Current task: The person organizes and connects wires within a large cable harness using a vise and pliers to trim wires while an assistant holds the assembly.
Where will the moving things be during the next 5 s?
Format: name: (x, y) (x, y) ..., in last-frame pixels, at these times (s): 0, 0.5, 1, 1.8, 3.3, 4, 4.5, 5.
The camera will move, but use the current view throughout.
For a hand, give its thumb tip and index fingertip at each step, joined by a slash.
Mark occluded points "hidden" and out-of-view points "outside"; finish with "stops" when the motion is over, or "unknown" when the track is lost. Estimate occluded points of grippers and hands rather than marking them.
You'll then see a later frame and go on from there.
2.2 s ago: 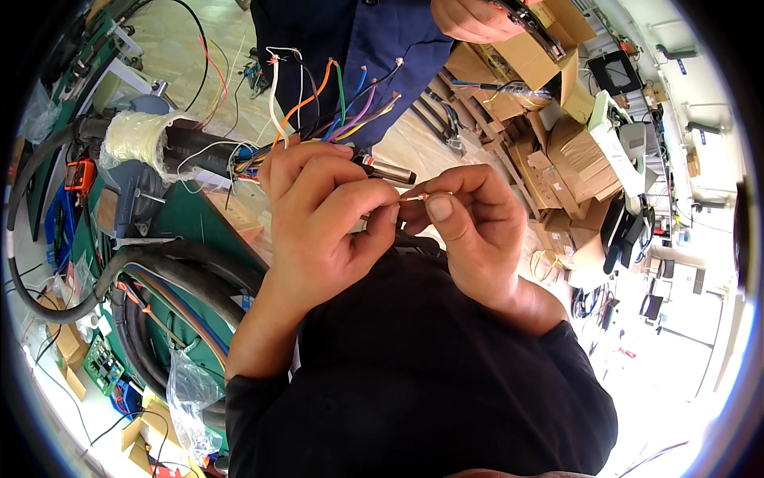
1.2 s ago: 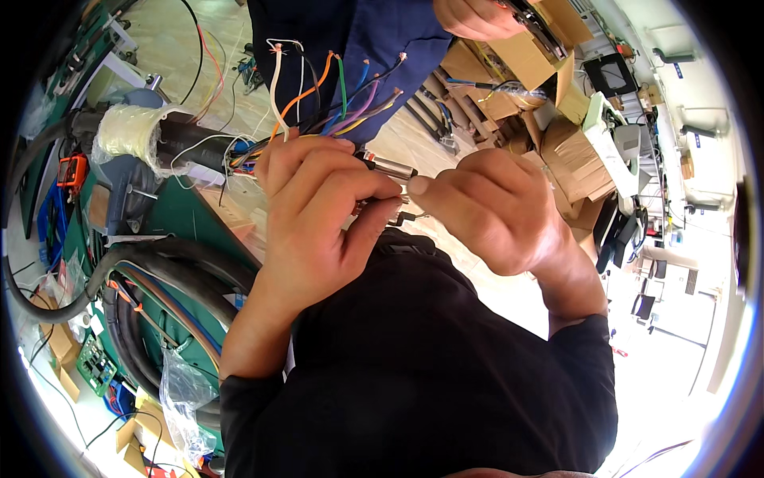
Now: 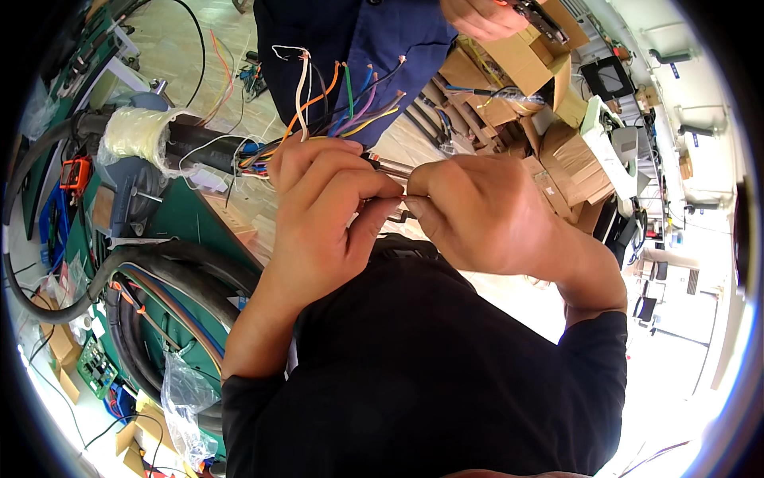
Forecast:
right hand: (427, 199)/(430, 189) (443, 211)/(427, 190) (446, 196)/(454, 191) (481, 232)/(462, 227) (454, 163)/(434, 164) (427, 203)/(432, 185) (415, 200)/(423, 185) (449, 195)/(449, 184)

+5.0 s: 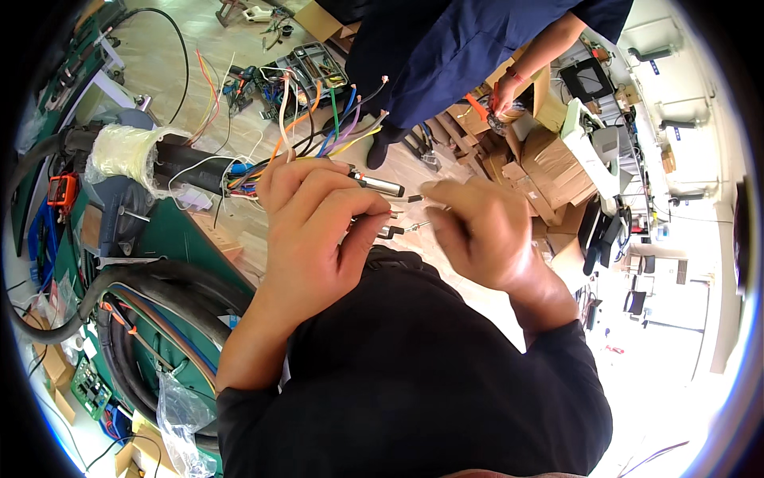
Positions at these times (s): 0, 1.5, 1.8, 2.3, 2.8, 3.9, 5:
small metal pin terminal: hidden hidden hidden (444, 196) (409, 196) (405, 197) hidden
right hand: (435, 208)/(434, 199) (511, 168)/(489, 186) (498, 198)/(466, 200) (465, 177)/(444, 176) (431, 173)/(411, 175) (428, 174)/(405, 180) unknown

